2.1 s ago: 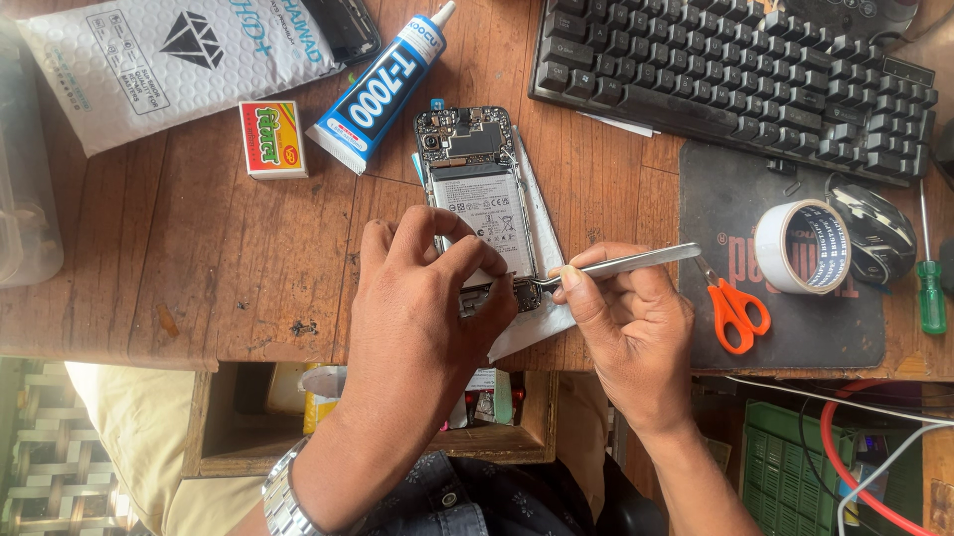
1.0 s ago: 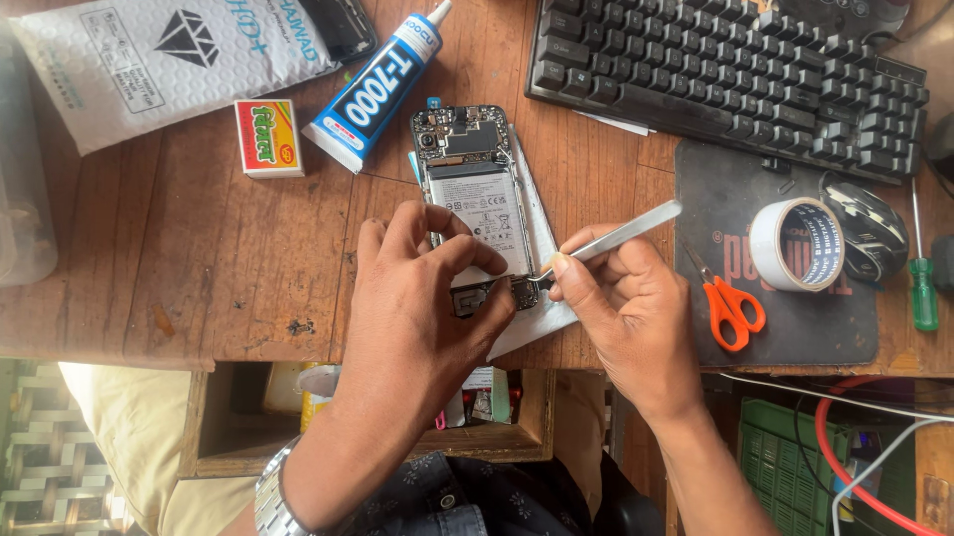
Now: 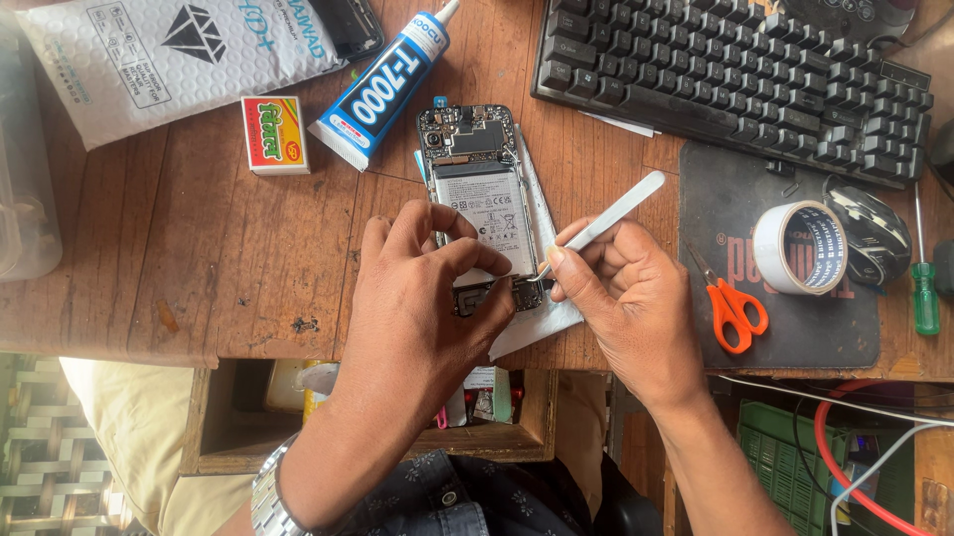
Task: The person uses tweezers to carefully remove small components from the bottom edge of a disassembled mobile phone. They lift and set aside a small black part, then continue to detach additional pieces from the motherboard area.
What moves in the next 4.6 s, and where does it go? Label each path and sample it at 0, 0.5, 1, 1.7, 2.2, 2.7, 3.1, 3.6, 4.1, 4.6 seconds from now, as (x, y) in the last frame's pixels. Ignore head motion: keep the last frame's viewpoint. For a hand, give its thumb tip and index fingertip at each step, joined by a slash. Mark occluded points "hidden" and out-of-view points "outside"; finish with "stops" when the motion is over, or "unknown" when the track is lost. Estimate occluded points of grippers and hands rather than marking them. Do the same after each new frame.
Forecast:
silver metal tweezers: (598, 226) (593, 225) (595, 226) (591, 228) (607, 246) (609, 268) (604, 263) stops
left hand: (502, 300)/(497, 273) (501, 303)/(502, 276) (498, 294)/(498, 272) (496, 295)/(498, 270) (494, 297)/(497, 269) (500, 301)/(497, 271) (500, 305)/(499, 269) (498, 300)/(496, 247) (507, 295)/(498, 248) (508, 296)/(502, 269)
right hand: (559, 259)/(557, 243) (553, 260)/(553, 243) (555, 261)/(553, 241) (548, 262)/(547, 242) (560, 273)/(557, 255) (560, 284)/(561, 260) stops

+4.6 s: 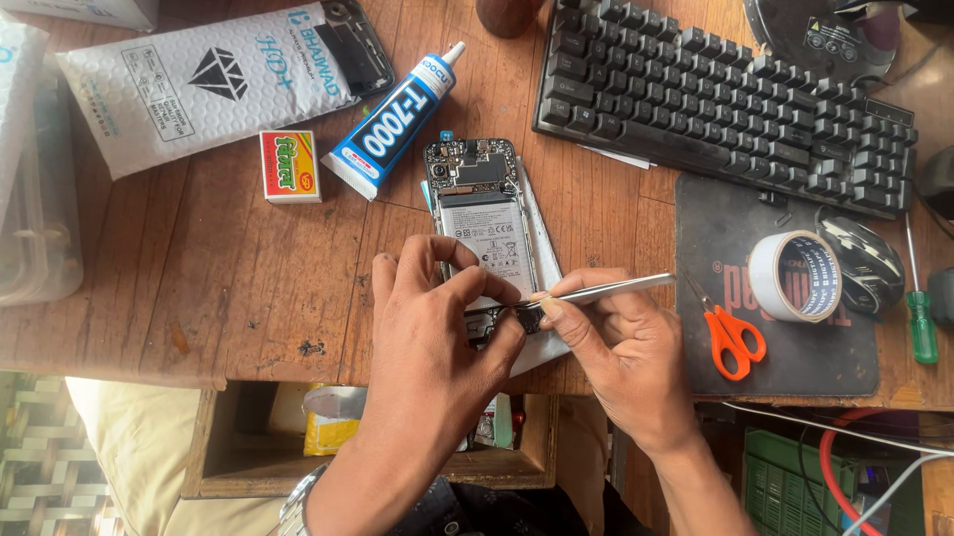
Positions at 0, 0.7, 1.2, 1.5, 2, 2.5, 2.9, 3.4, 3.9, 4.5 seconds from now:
silver metal tweezers: (599, 290) (667, 345) (559, 405) (564, 396) (575, 385) (574, 389) (567, 387) (569, 385) (570, 395) (575, 397)
left hand: (512, 326)/(506, 300) (510, 328)/(507, 303) (510, 329)/(507, 304) (505, 328)/(507, 305) (504, 327)/(512, 303) (497, 330)/(508, 305) stops
right hand: (556, 313)/(554, 289) (633, 347)/(622, 333) (528, 357)/(531, 324) (531, 354)/(530, 321) (543, 347)/(537, 319) (533, 351)/(530, 320) (535, 351)/(533, 323) (534, 351)/(529, 321) (534, 353)/(535, 331) (532, 362)/(539, 325)

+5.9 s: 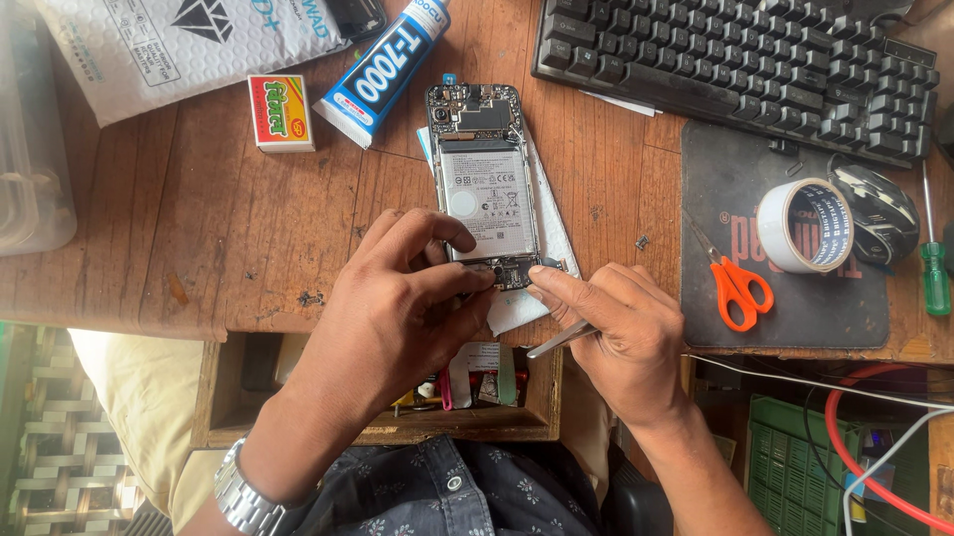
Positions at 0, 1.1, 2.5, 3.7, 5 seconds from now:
silver metal tweezers: (571, 333) (577, 332) (569, 348) (550, 340) (550, 338)
left hand: (475, 315)/(482, 285) (478, 306)/(485, 272) (474, 308)/(484, 275) (469, 327)/(486, 291) (500, 271)/(492, 247)

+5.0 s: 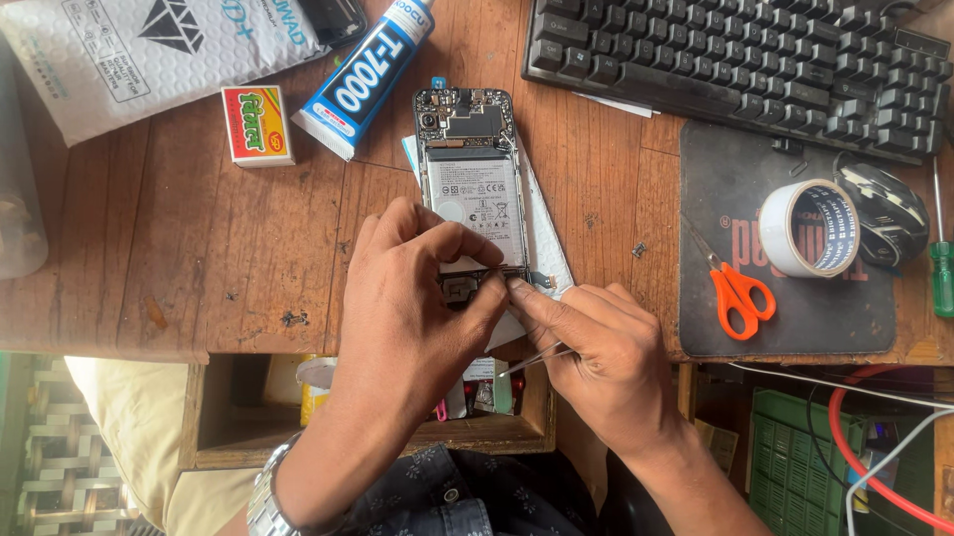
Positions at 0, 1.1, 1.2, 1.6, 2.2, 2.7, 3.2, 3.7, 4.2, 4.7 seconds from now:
silver metal tweezers: (546, 354) (549, 355) (548, 355) (544, 352) (539, 357) (547, 355) (555, 342) (564, 337) (553, 344) (546, 338)
left hand: (494, 287)/(486, 262) (499, 278)/(490, 256) (497, 278)/(491, 257) (490, 282)/(490, 259) (476, 301)/(484, 258) (476, 296)/(486, 253) (485, 298)/(488, 271) (502, 297)/(485, 269) (490, 282)/(483, 264) (483, 298)/(474, 268)
right hand: (525, 323)/(513, 285) (514, 315)/(516, 273) (513, 316)/(513, 274) (513, 319)/(514, 277) (517, 322)/(503, 281) (516, 322)/(507, 282) (519, 320)/(521, 268) (521, 321)/(528, 270) (516, 316)/(516, 278) (514, 320)/(514, 278)

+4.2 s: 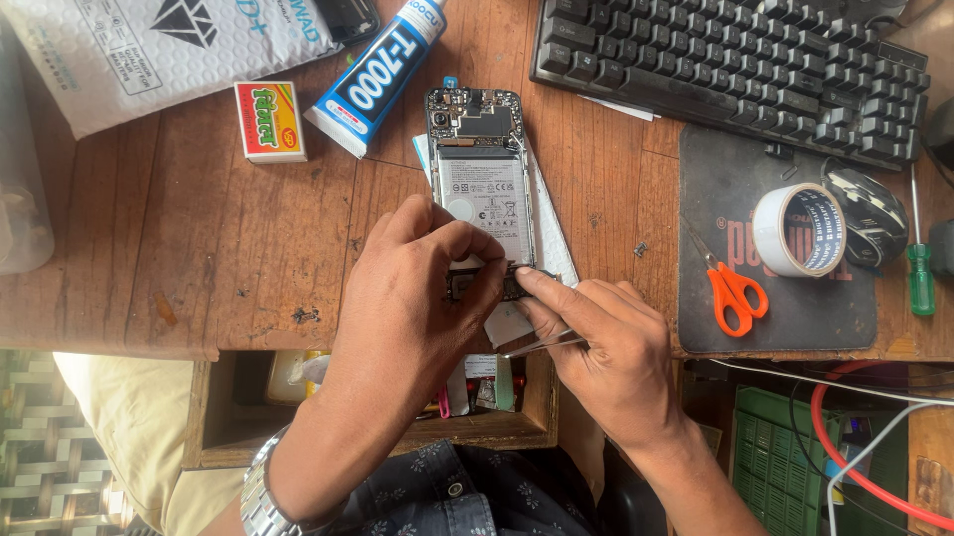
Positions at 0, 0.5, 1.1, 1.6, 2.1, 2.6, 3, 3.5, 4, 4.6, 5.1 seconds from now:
silver metal tweezers: (556, 339) (550, 333) (553, 353) (553, 362) (574, 352) (567, 356) (558, 352) (571, 354) (632, 294) (636, 277) (630, 280)
small black circuit board: (511, 284) (509, 287) (506, 289) (508, 291) (518, 296) (513, 294) (505, 287) (514, 299) (556, 262) stops
left hand: (496, 278)/(489, 259) (489, 293)/(480, 263) (481, 320)/(479, 288) (490, 315)/(479, 290) (484, 323)/(483, 293) (487, 310)/(482, 284) (477, 301)/(473, 274) (484, 328)/(481, 303) (496, 293)/(497, 240) (527, 281)/(530, 258) (526, 277)/(528, 257)
right hand: (519, 312)/(520, 273) (518, 316)/(519, 273) (525, 313)/(527, 282) (520, 319)/(525, 290) (540, 313)/(546, 288) (529, 319)/(537, 291) (520, 316)/(527, 285) (537, 318)/(543, 289) (576, 283)/(574, 265) (584, 271)/(571, 266) (580, 279)/(568, 271)

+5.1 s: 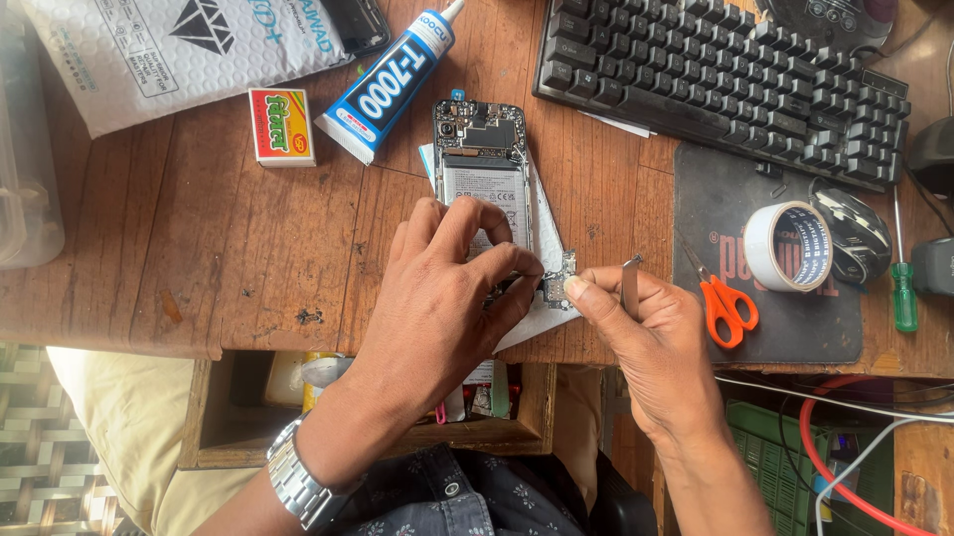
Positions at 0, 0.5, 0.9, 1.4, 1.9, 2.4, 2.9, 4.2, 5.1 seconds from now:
silver metal tweezers: (629, 296) (625, 305) (579, 357) (531, 387) (535, 380) (547, 371) (551, 369) stops
small black circuit board: (559, 281) (559, 285) (547, 292) (512, 300) (511, 296) (508, 296) (509, 296) (515, 296) (528, 294)
left hand: (531, 291)/(532, 272) (527, 291)/(530, 269) (495, 299)/(513, 243) (508, 272)/(509, 251) (501, 271)/(509, 250) (502, 273)/(511, 251) (503, 272)/(509, 250) (508, 298)/(514, 265) (509, 301)/(518, 273)
right hand: (581, 294)/(569, 286) (576, 299)/(564, 291) (558, 319)/(569, 301) (528, 335)/(528, 313) (534, 320)/(519, 309) (543, 325)/(528, 300) (546, 322)/(526, 304) (531, 327)/(526, 304) (542, 321)/(540, 283)

